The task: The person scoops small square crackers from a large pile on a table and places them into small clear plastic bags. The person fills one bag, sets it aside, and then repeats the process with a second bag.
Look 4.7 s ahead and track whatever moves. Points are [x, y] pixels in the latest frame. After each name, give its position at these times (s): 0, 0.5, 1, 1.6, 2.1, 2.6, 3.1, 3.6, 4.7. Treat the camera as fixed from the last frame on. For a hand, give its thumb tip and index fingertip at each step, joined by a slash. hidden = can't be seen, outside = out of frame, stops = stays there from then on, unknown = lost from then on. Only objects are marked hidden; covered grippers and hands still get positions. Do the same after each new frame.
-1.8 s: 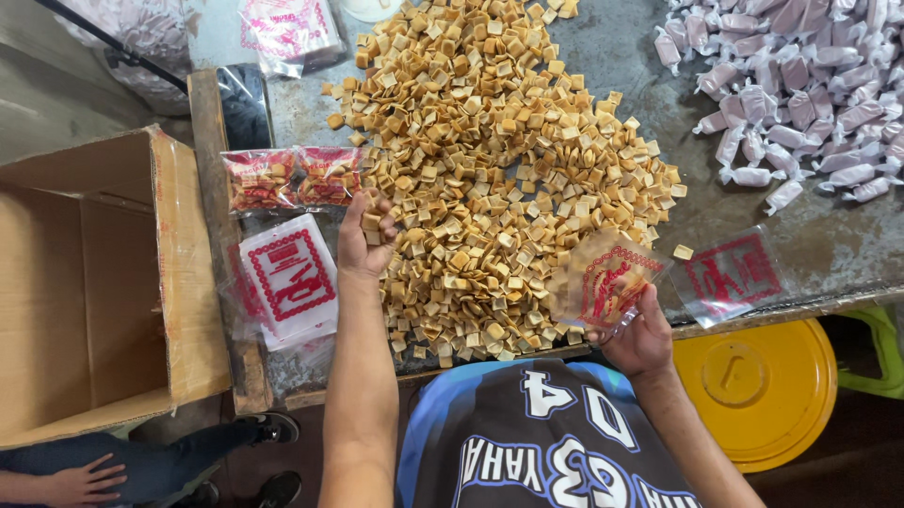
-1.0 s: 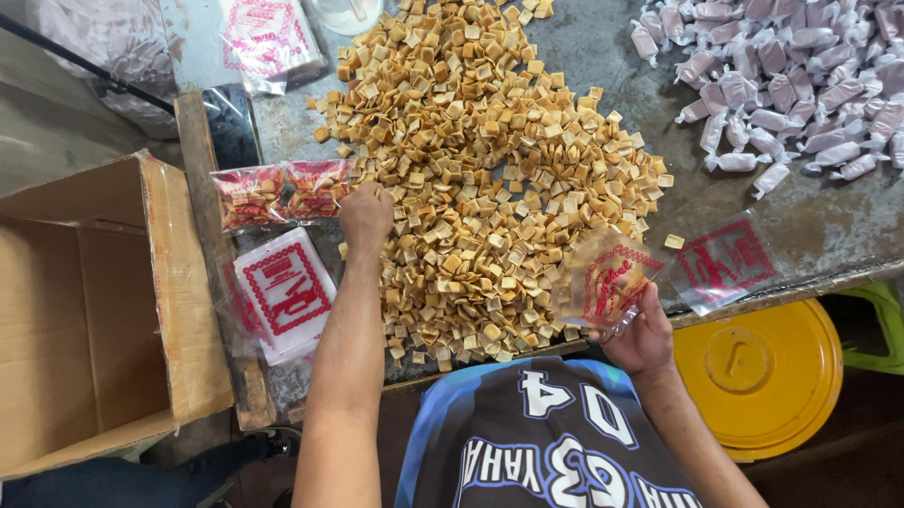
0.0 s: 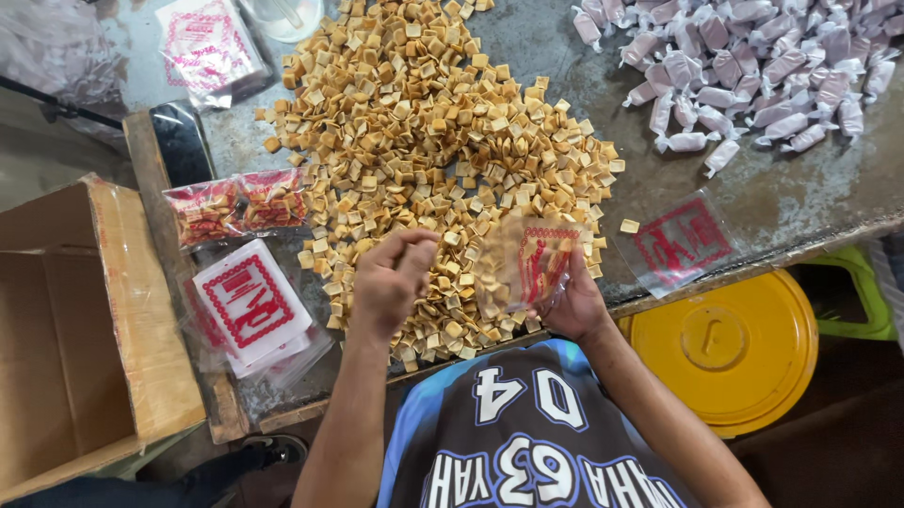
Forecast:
clear plastic bag with red print: [528, 264] [502, 264] [492, 268] [528, 279] [571, 270] [561, 275] [577, 282] [566, 278] [586, 280]
handful of square crackers: hidden hidden hidden hidden hidden [310, 214] hidden hidden [390, 180]
left hand: [429, 244]/[434, 239] [479, 274]/[474, 263] [469, 265]/[472, 269] [368, 228]/[378, 210] [338, 210]/[332, 202] [295, 193]/[302, 196] [362, 205]/[350, 206] [350, 195]/[343, 193] [404, 181]/[401, 179]
right hand: [579, 249]/[542, 251] [552, 241]/[503, 257] [530, 255]/[492, 270] [556, 264]/[530, 230] [593, 298]/[574, 259] [586, 304]/[560, 270] [603, 310]/[577, 277] [594, 302]/[572, 270] [619, 303]/[588, 272]

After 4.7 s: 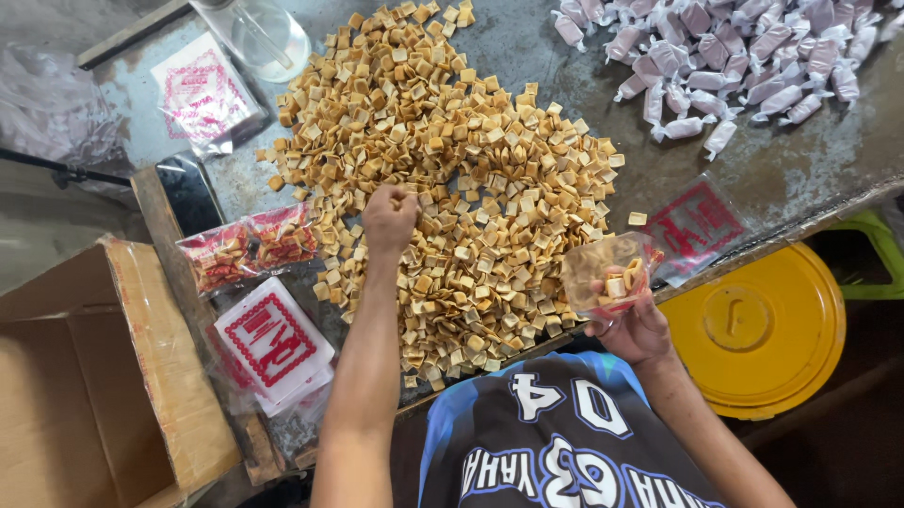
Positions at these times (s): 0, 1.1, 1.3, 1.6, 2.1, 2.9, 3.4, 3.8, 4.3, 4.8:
clear plastic bag with red print: [609, 275] [596, 274] [597, 275] [582, 271] [547, 257] [644, 251] [644, 245] [643, 244] [662, 244] [698, 236]
handful of square crackers: [400, 200] [389, 198] [387, 198] [398, 236] [522, 252] hidden hidden hidden hidden hidden
left hand: [414, 199]/[411, 198] [409, 206]/[403, 201] [400, 192]/[398, 199] [386, 215]/[400, 207] [500, 237]/[512, 233] [524, 159]/[498, 122] [492, 173]/[483, 157] [533, 178]/[546, 140] [500, 187]/[501, 180] [526, 205]/[520, 193]
right hand: [646, 294]/[610, 267] [633, 296]/[600, 270] [634, 297]/[602, 270] [620, 283]/[586, 264] [577, 264]/[550, 257] [671, 276]/[638, 245] [669, 270]/[639, 242] [668, 267]/[634, 245] [687, 269]/[655, 247] [721, 264]/[697, 237]

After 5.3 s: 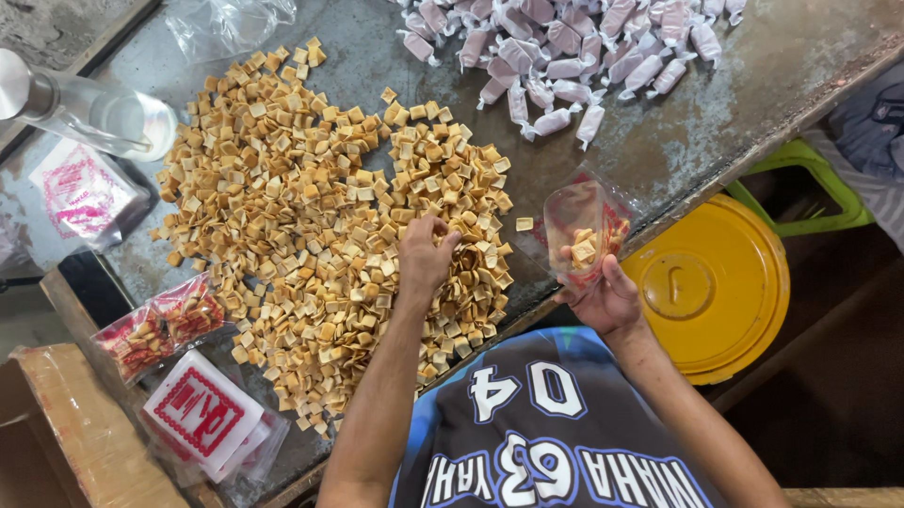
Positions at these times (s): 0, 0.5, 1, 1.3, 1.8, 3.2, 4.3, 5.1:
clear plastic bag with red print: [585, 234] [576, 228] [571, 226] [572, 224] [565, 221] [559, 220] [572, 219] [560, 218]
handful of square crackers: [405, 242] [427, 245] hidden hidden hidden hidden [462, 232] [369, 241]
left hand: [459, 237]/[446, 232] [426, 220]/[429, 213] [478, 224]/[467, 218] [482, 228]/[470, 222] [405, 243]/[414, 232] [414, 223]/[403, 221] [457, 216]/[472, 205] [387, 243]/[383, 236]
right hand: [612, 259]/[582, 238] [599, 251]/[570, 228] [594, 247]/[565, 228] [595, 247]/[565, 229] [591, 242]/[562, 224] [588, 238]/[554, 221] [597, 243]/[565, 221] [586, 236]/[553, 216]

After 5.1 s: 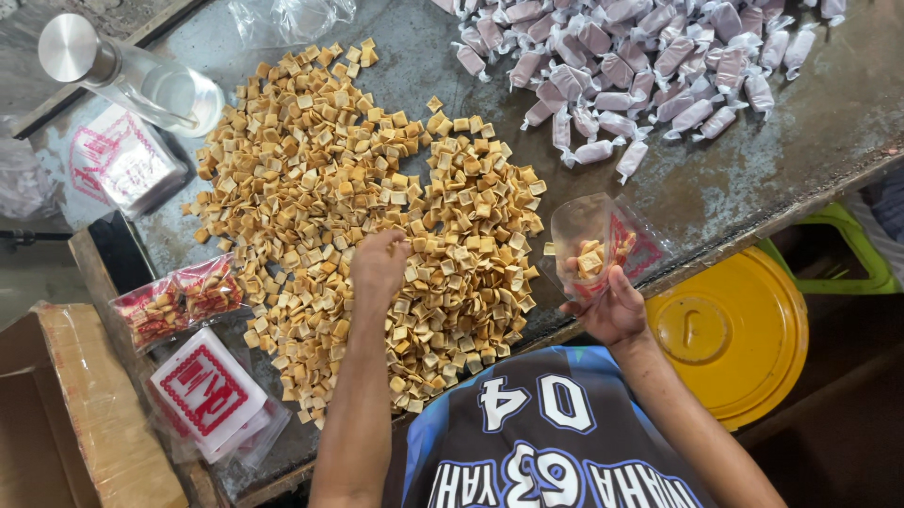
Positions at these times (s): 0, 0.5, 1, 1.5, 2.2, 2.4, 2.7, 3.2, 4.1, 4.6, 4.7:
clear plastic bag with red print: [593, 248] [595, 258] [600, 269] [585, 272] [579, 264] [563, 273] [586, 269] [620, 262] [606, 260] [592, 260] [596, 258]
handful of square crackers: [397, 244] [422, 243] [482, 231] [500, 237] [524, 240] hidden hidden hidden hidden hidden hidden
left hand: [414, 249]/[411, 241] [420, 233]/[415, 226] [474, 211]/[492, 208] [490, 216]/[512, 213] [513, 233]/[516, 214] [537, 284]/[546, 267] [568, 279]/[598, 254] [493, 218]/[487, 203] [506, 217]/[491, 212] [455, 194]/[456, 201] [472, 200]/[472, 200]
right hand: [618, 270]/[586, 245] [621, 279]/[591, 253] [627, 290]/[596, 264] [611, 289]/[586, 269] [599, 279]/[574, 263] [580, 284]/[556, 267] [595, 285]/[568, 259] [643, 285]/[610, 253] [628, 284]/[594, 254] [615, 280]/[581, 254] [618, 281]/[583, 253]

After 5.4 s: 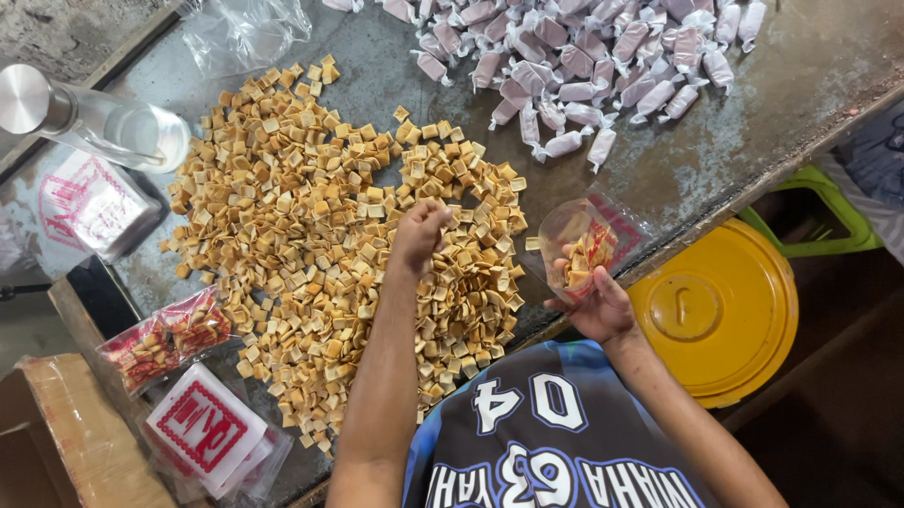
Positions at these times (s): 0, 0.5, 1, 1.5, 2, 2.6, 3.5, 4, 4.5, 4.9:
clear plastic bag with red print: [579, 251] [595, 250] [572, 248] [581, 250] [574, 251] [573, 255] [556, 266] [595, 233] [581, 240] [569, 243]
handful of square crackers: hidden hidden [416, 212] [422, 207] [428, 213] [435, 221] hidden hidden hidden hidden
left hand: [449, 210]/[446, 211] [469, 196]/[464, 193] [414, 190]/[416, 189] [446, 202]/[434, 201] [446, 176]/[442, 179] [437, 194]/[435, 197] [548, 244]/[579, 235] [418, 194]/[420, 183] [439, 230]/[431, 225] [458, 204]/[454, 194]
right hand: [602, 269]/[567, 248] [617, 269]/[585, 246] [595, 265]/[561, 244] [606, 268]/[572, 247] [598, 267]/[565, 247] [601, 269]/[563, 249] [571, 267]/[544, 249] [627, 252]/[571, 231] [609, 257]/[571, 234] [599, 257]/[561, 233]

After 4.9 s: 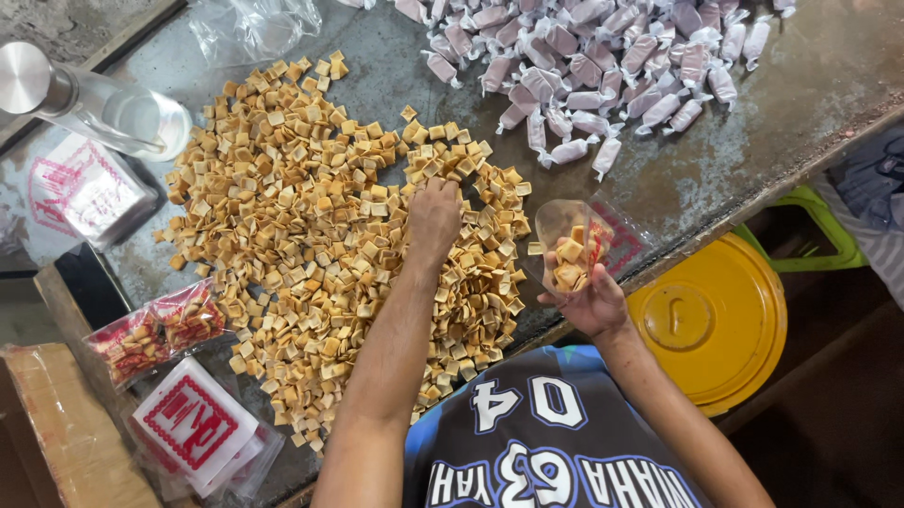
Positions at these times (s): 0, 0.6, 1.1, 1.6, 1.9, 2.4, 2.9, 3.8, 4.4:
clear plastic bag with red print: [572, 250] [569, 248] [577, 246] [564, 246] [581, 244] [566, 243] [568, 242] [562, 252] [495, 281]
left hand: [459, 206]/[455, 196] [445, 219]/[438, 212] [462, 185]/[455, 179] [417, 159]/[417, 167] [464, 157]/[452, 152] [412, 122]/[421, 136] [431, 149]/[420, 151] [420, 153]/[409, 158] [449, 284]/[458, 267]
right hand: [602, 265]/[564, 239] [595, 263]/[558, 237] [604, 263]/[569, 236] [588, 262]/[554, 240] [605, 263]/[571, 237] [590, 259]/[556, 234] [592, 257]/[558, 233] [586, 267]/[552, 242] [514, 291]/[496, 267]

